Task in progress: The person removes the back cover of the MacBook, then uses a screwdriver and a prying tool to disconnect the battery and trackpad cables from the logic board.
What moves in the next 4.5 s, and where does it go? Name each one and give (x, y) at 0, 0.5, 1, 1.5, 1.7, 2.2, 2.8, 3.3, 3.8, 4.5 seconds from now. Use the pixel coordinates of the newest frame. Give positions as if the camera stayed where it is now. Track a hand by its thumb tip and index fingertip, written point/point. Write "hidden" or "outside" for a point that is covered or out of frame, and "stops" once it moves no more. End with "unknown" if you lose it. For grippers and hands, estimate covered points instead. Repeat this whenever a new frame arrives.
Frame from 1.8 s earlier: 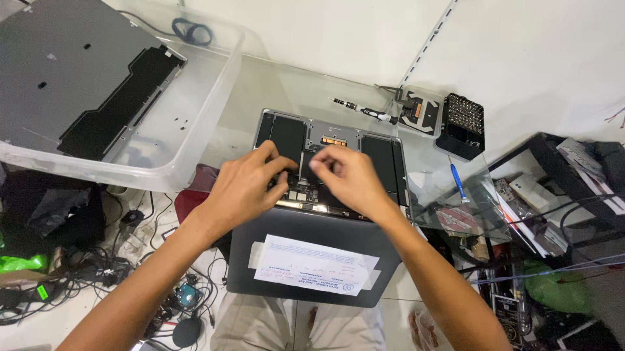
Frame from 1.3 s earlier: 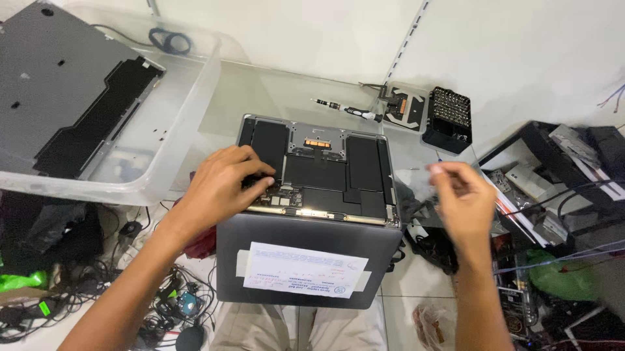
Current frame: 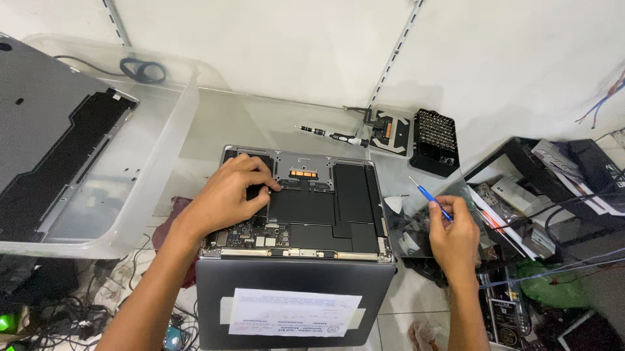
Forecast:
blue prying tool: (430, 198) (423, 198) (306, 202) (431, 183) (432, 190) (422, 194) (419, 195) hidden hidden (422, 200)
black and silver screwdriver: (336, 136) (336, 136) (336, 136) (336, 136) (336, 136) (336, 136) (336, 136) (333, 133) (314, 116) (298, 119)
small silver screwdriver bit: (297, 128) (297, 128) (297, 128) (297, 128) (297, 128) (297, 128) (297, 128) (296, 126) (277, 138) (273, 150)
left hand: (267, 192)/(275, 192) (266, 192)/(276, 193) (256, 195)/(284, 202) (269, 192)/(283, 191) (268, 190)/(283, 189) (260, 178)/(274, 174) (251, 167)/(263, 158) (238, 152)/(254, 144) (274, 132)/(290, 129) (280, 139)/(283, 142)
right hand: (434, 205)/(437, 204) (426, 205)/(428, 198) (320, 196)/(318, 197) (434, 183)/(436, 178) (433, 193)/(436, 186) (425, 198)/(428, 195) (417, 197)/(417, 184) (344, 140)/(344, 133) (325, 110)/(325, 102) (297, 100)/(309, 102)

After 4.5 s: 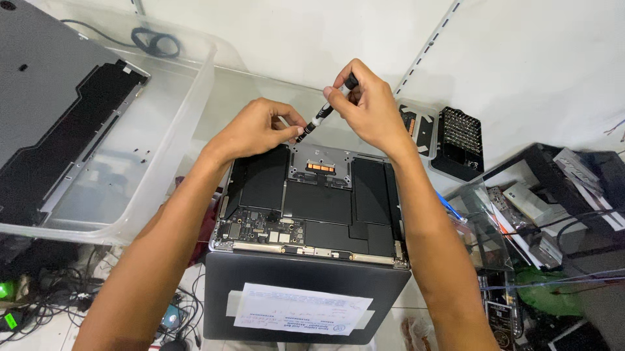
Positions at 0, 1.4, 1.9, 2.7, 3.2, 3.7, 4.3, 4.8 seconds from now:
black and silver screwdriver: (325, 110) (306, 111) (305, 109) (363, 144) hidden hidden (452, 201) (428, 180)
small silver screwdriver bit: (296, 142) (292, 146) (292, 148) (326, 115) (330, 117) (333, 120) hidden hidden
left hand: (301, 130)/(305, 133) (283, 136)/(297, 138) (284, 138)/(296, 140) (326, 115)/(324, 108) (351, 122)/(350, 118) (326, 113)/(323, 114) (341, 132)/(331, 125) (393, 178)/(399, 159)
right hand: (326, 90)/(339, 93) (309, 109)/(307, 100) (302, 104)/(306, 94) (370, 149)/(351, 134) (354, 131)/(349, 139) (441, 129)/(435, 141) (432, 200)/(431, 196) (400, 168)/(394, 165)

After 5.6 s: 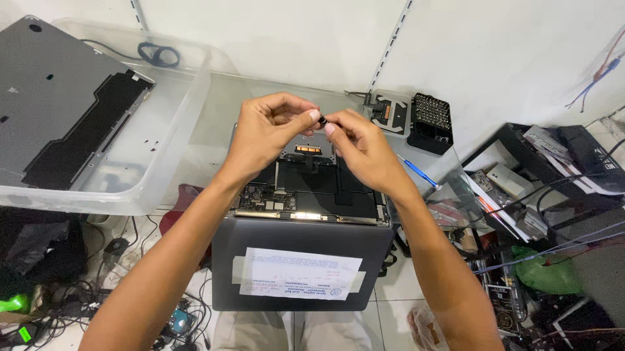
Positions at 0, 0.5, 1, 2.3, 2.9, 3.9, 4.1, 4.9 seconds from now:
black and silver screwdriver: (327, 126) (333, 104) (301, 92) (290, 94) stops
small silver screwdriver bit: (319, 118) (286, 97) (283, 125) (278, 129) stops
left hand: (318, 116)/(317, 108) (287, 98)/(288, 96) (265, 129)/(287, 129) (267, 127)/(285, 125) (265, 126)/(286, 127) (266, 130)/(280, 133) stops
right hand: (331, 125)/(317, 129) (357, 117)/(351, 94) (302, 76)/(308, 76) (296, 88)/(293, 85) (282, 89)/(291, 84) (276, 84)/(292, 78) (289, 93)/(288, 79) (279, 78)/(291, 82)

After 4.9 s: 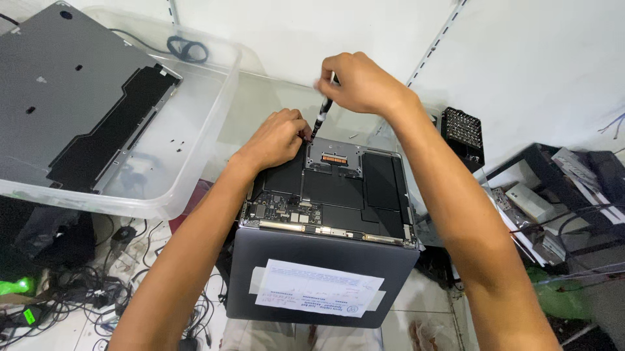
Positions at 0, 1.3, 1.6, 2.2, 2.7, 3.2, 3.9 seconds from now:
black and silver screwdriver: (325, 107) (326, 108) (328, 108) (365, 89) (227, 79) (203, 100) (242, 83)
small silver screwdriver bit: (311, 140) (311, 140) (312, 141) (316, 112) (160, 89) (176, 97) (197, 107)
left hand: (293, 137)/(307, 140) (309, 142)/(307, 140) (311, 142)/(307, 139) (309, 116)/(304, 119) (164, 102)/(156, 112) (176, 110)/(179, 106) (182, 75)/(185, 79)
right hand: (317, 87)/(328, 92) (325, 103)/(327, 90) (326, 100)/(330, 91) (379, 72)/(377, 75) (246, 64)/(239, 72) (212, 86)/(210, 87) (253, 66)/(255, 63)

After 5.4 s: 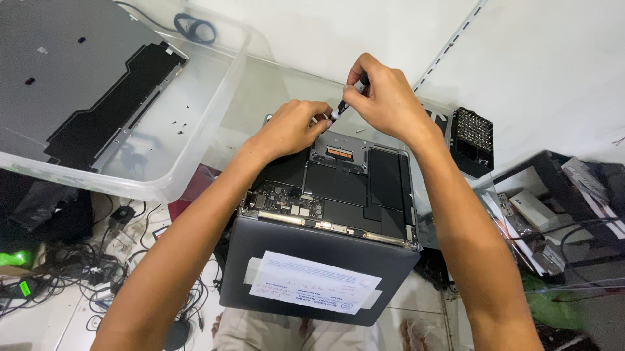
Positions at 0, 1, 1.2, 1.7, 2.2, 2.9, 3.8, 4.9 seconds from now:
left hand: (328, 122)/(332, 118) (320, 122)/(316, 130) (315, 124)/(316, 130) (304, 125)/(316, 132) (303, 124)/(316, 133) (301, 127)/(316, 133) (308, 130)/(316, 133) (315, 134)/(316, 132)
right hand: (351, 93)/(354, 89) (340, 97)/(341, 93) (329, 89)/(340, 88) (340, 88)/(340, 83) (326, 86)/(344, 83) (327, 83)/(341, 87) (342, 86)/(340, 82) (349, 88)/(350, 90)

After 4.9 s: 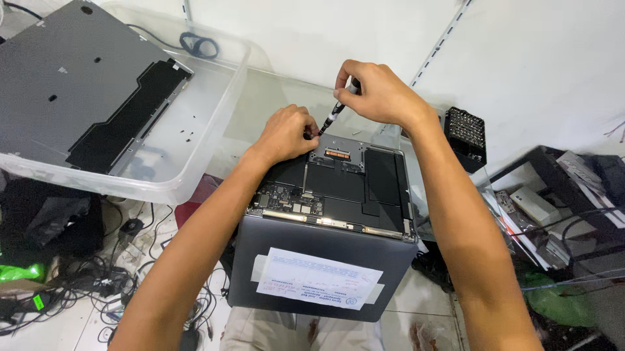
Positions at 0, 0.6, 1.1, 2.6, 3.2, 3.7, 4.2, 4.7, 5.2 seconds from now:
black and silver screwdriver: (338, 107) (375, 72) (235, 69) (400, 118) (397, 118) (390, 118) stops
small silver screwdriver bit: (317, 137) (326, 91) (187, 101) hidden hidden hidden (367, 146) stops
left hand: (314, 138)/(314, 136) (317, 116)/(304, 114) (163, 107)/(167, 107) (378, 140)/(367, 141) (376, 139)/(365, 142) (370, 136)/(358, 142) (347, 139)/(356, 148) (339, 146)/(356, 149) (339, 149)/(357, 149)
right hand: (341, 93)/(343, 95) (389, 50)/(391, 59) (240, 43)/(250, 54) (400, 106)/(409, 106) (396, 105)/(406, 105) (386, 108)/(397, 105) (384, 114)/(388, 111) (387, 110)/(386, 101) (384, 103)/(394, 107)

